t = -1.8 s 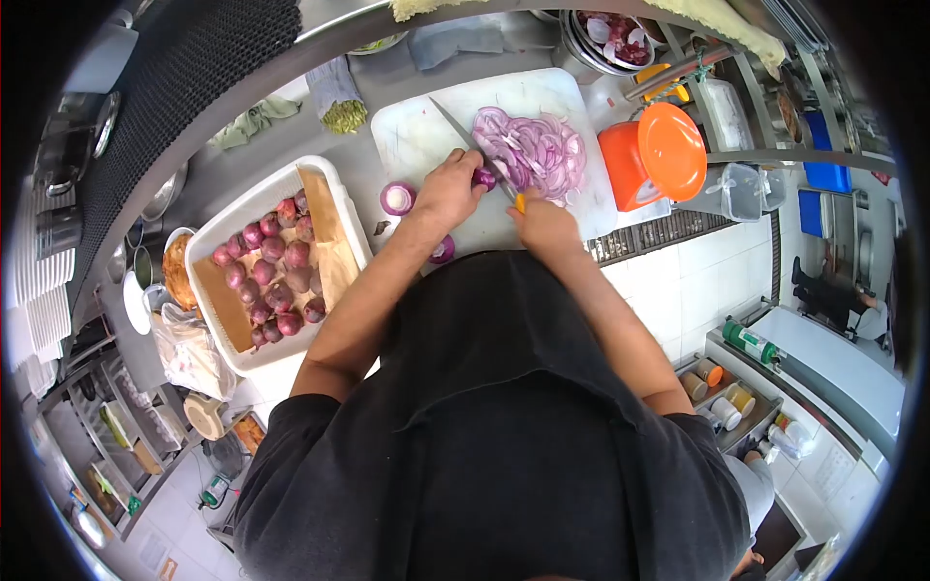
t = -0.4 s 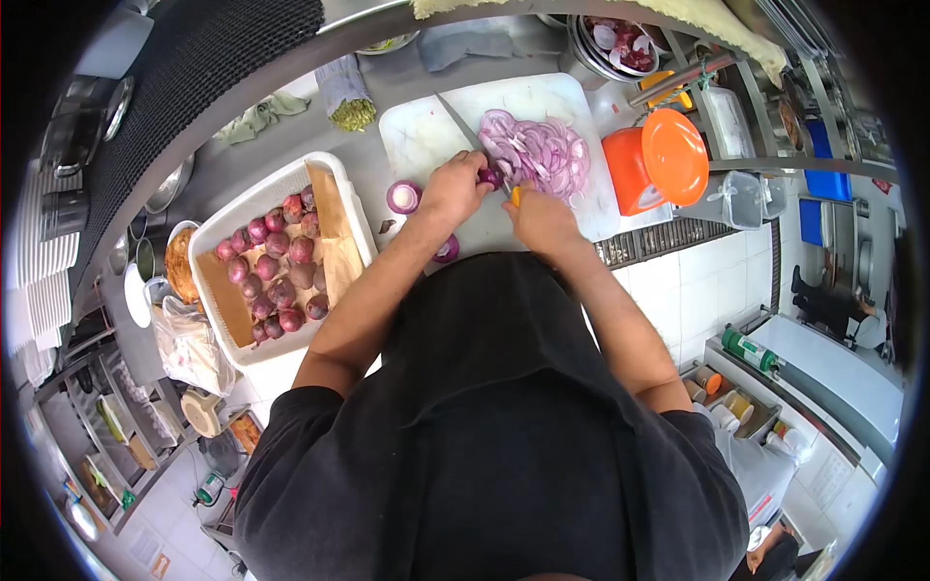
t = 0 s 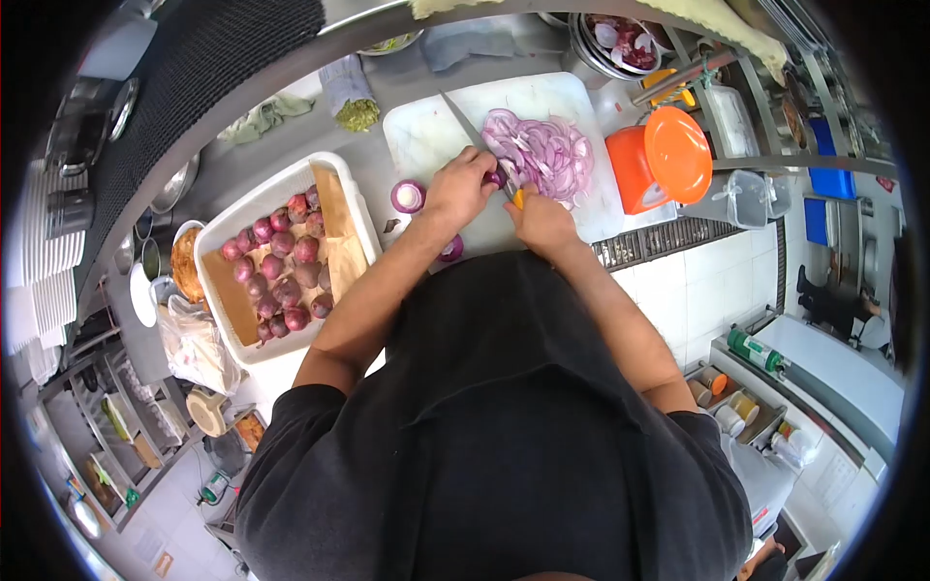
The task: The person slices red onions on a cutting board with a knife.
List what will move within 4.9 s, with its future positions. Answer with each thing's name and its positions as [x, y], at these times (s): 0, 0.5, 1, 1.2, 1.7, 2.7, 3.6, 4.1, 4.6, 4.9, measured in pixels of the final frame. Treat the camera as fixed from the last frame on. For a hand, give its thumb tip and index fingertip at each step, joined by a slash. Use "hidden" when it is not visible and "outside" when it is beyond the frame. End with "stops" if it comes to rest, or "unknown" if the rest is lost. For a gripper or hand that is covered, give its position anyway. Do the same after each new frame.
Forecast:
knife with yellow handle: [482, 148] [489, 153] [483, 150] [489, 153] [488, 157] [482, 150] [474, 187] [498, 188] [496, 160] [499, 158]
peeled red onion half: [500, 123] [500, 123] [500, 123] [500, 123] [500, 123] [500, 123] [496, 137] [502, 144] [481, 177] [492, 178]
left hand: [490, 188]/[487, 174] [499, 185]/[483, 162] [490, 180]/[483, 170] [488, 180]/[483, 171] [489, 178]/[483, 171] [489, 178]/[484, 170] [518, 183]/[504, 150] [516, 160]/[502, 132] [488, 188]/[482, 163] [497, 185]/[489, 168]
right hand: [507, 208]/[527, 198] [515, 213]/[535, 203] [508, 207]/[527, 196] [519, 211]/[538, 199] [515, 218]/[534, 206] [506, 209]/[526, 200] [517, 238]/[532, 222] [524, 232]/[542, 221] [526, 214]/[544, 202] [531, 214]/[551, 201]

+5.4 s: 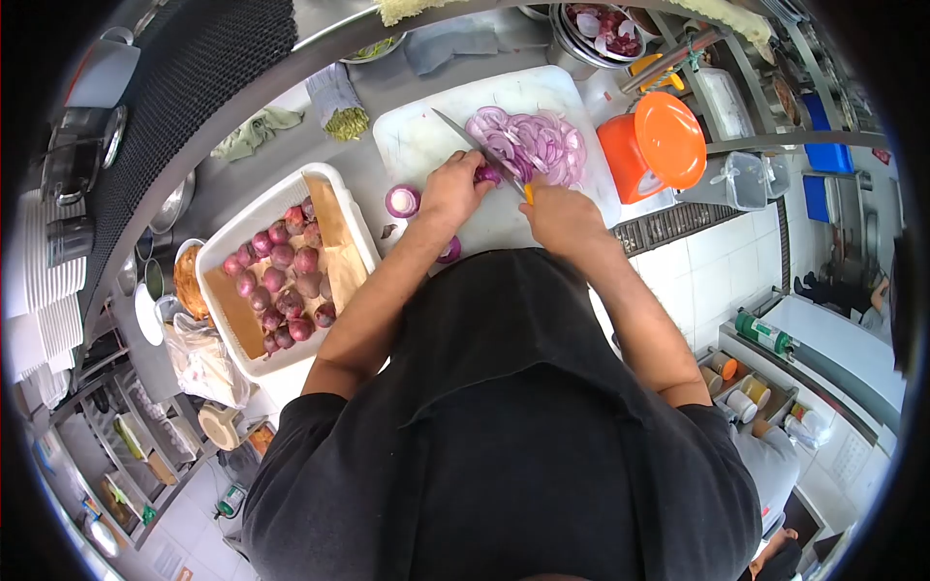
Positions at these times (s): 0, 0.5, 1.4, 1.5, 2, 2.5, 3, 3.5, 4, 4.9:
left hand: [490, 184]/[480, 167] [488, 186]/[479, 168] [485, 183]/[479, 161] [482, 183]/[468, 160] [492, 190]/[482, 166] [486, 182]/[481, 169] [485, 183]/[480, 171] [486, 184]/[480, 172] [486, 185]/[489, 171] [464, 201]/[457, 161]

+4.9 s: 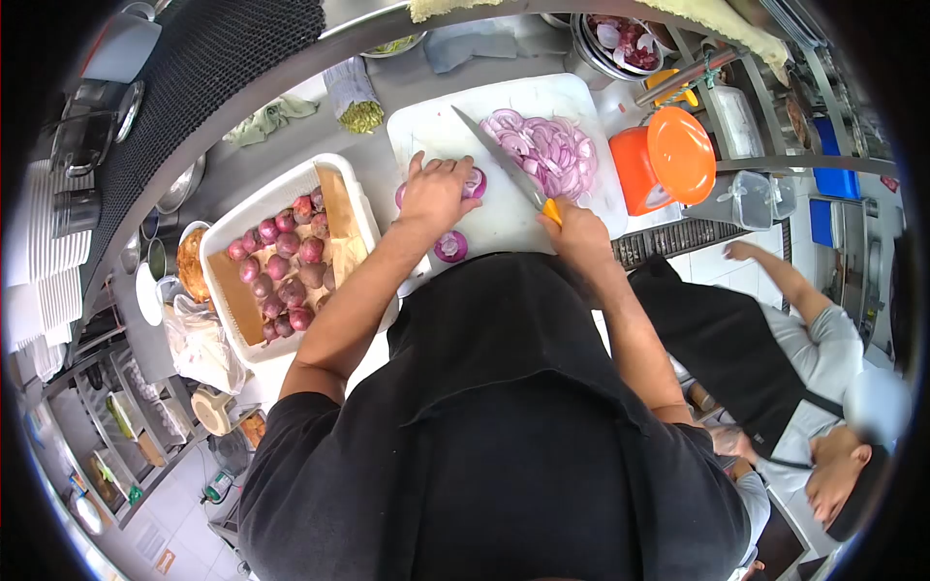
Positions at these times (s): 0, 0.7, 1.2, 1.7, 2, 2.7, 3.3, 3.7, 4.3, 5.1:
knife with yellow handle: [509, 166] [486, 168] [474, 163] [485, 160] [489, 159] [478, 152] [487, 158] [480, 153] [492, 160] [484, 155]
peeled red onion: [471, 183] [476, 179] [480, 176] [483, 184] stops
left hand: [474, 202]/[469, 162] [485, 195]/[464, 169] [487, 195]/[464, 169] [488, 198]/[475, 166] [485, 198]/[475, 167] [487, 191]/[479, 168] [488, 192]/[478, 169] [491, 190]/[488, 166] [494, 195]/[486, 170] [492, 191]/[483, 177]
right hand: [539, 217]/[558, 208] [523, 225]/[542, 204] [514, 221]/[529, 211] [522, 213]/[538, 200] [526, 214]/[544, 197] [512, 208]/[530, 193] [519, 213]/[538, 199] [510, 209]/[531, 198] [526, 217]/[546, 206] [514, 217]/[533, 205]

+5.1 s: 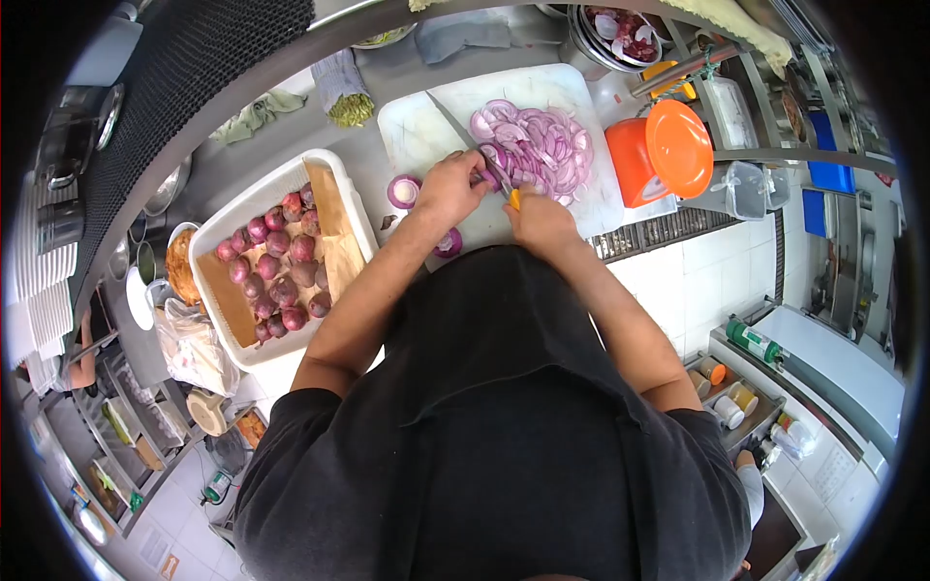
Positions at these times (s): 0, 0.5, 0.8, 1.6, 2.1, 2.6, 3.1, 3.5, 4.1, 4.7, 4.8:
knife with yellow handle: [478, 148] [473, 149] [478, 156] [476, 192] [505, 166] [487, 154] [480, 147] [481, 150] [491, 155] stops
peeled red onion half: [490, 154] [490, 154] [490, 154] [487, 145] [480, 145] [488, 174] [493, 178] [494, 178] [492, 177] [475, 174] [483, 177]
left hand: [486, 184]/[477, 171] [485, 185]/[476, 172] [485, 184]/[475, 171] [504, 171]/[493, 139] [482, 163]/[474, 131] [485, 187]/[480, 159] [492, 192]/[484, 165] [493, 192]/[483, 166] [495, 190]/[481, 169] [487, 186]/[466, 160] [498, 184]/[472, 157]
right hand: [509, 211]/[528, 198] [505, 211]/[524, 197] [507, 216]/[526, 201] [516, 237]/[529, 225] [531, 216]/[549, 208] [522, 210]/[540, 197] [516, 204]/[536, 191] [516, 209]/[533, 199] stops

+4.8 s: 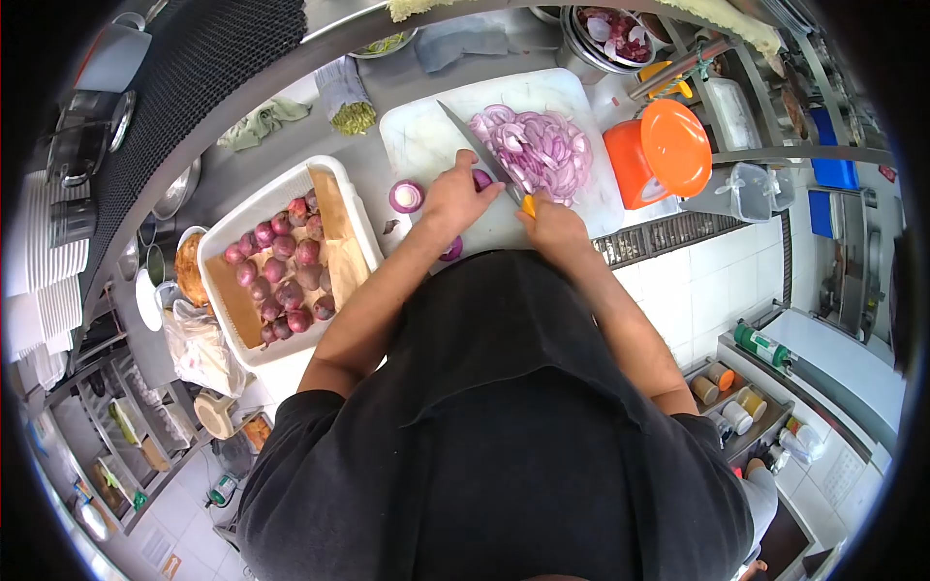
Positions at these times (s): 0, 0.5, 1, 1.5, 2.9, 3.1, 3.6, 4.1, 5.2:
knife with yellow handle: [488, 157] [487, 158] [479, 153] [478, 152] [475, 152] [483, 155] [473, 151] [479, 190] [478, 178]
peeled red onion: [449, 248] [449, 248] [449, 248] [449, 248] [449, 248] [449, 248] [449, 248] [450, 245] [469, 182]
left hand: [496, 187]/[470, 162] [486, 186]/[481, 173] [486, 187]/[479, 172] [486, 186]/[479, 172] [486, 185]/[477, 171] [486, 185]/[477, 171] [485, 186]/[478, 174] [458, 233]/[461, 197] [476, 198]/[456, 176]
right hand: [521, 214]/[538, 204] [517, 217]/[536, 207] [510, 215]/[529, 203] [509, 210]/[528, 202] [505, 209]/[523, 199] [516, 214]/[534, 202] [499, 208]/[518, 199] [525, 239]/[538, 224] [526, 230]/[541, 207]

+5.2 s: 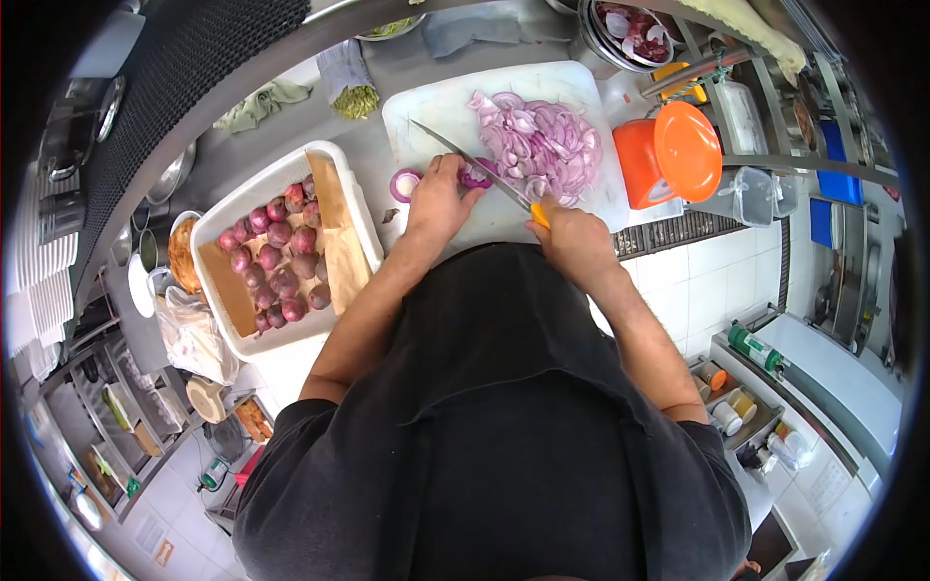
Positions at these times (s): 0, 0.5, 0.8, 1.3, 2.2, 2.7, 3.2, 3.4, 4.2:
knife with yellow handle: [484, 170] [464, 156] [484, 155] [477, 152] [475, 148] [478, 153] [469, 147] [470, 147] [491, 166]
left hand: [480, 190]/[461, 166] [482, 193]/[464, 166] [491, 192]/[476, 162] [487, 186]/[476, 165] [487, 187]/[475, 167] [485, 186]/[472, 166] [486, 187]/[482, 161] [486, 187]/[486, 165] [480, 184]/[471, 165]
right hand: [531, 227]/[548, 204] [501, 209]/[520, 196] [519, 209]/[538, 195] [514, 211]/[535, 198] [511, 207]/[531, 193] [511, 211]/[531, 195] [503, 206]/[523, 196] [506, 207]/[525, 193] [532, 225]/[546, 209]

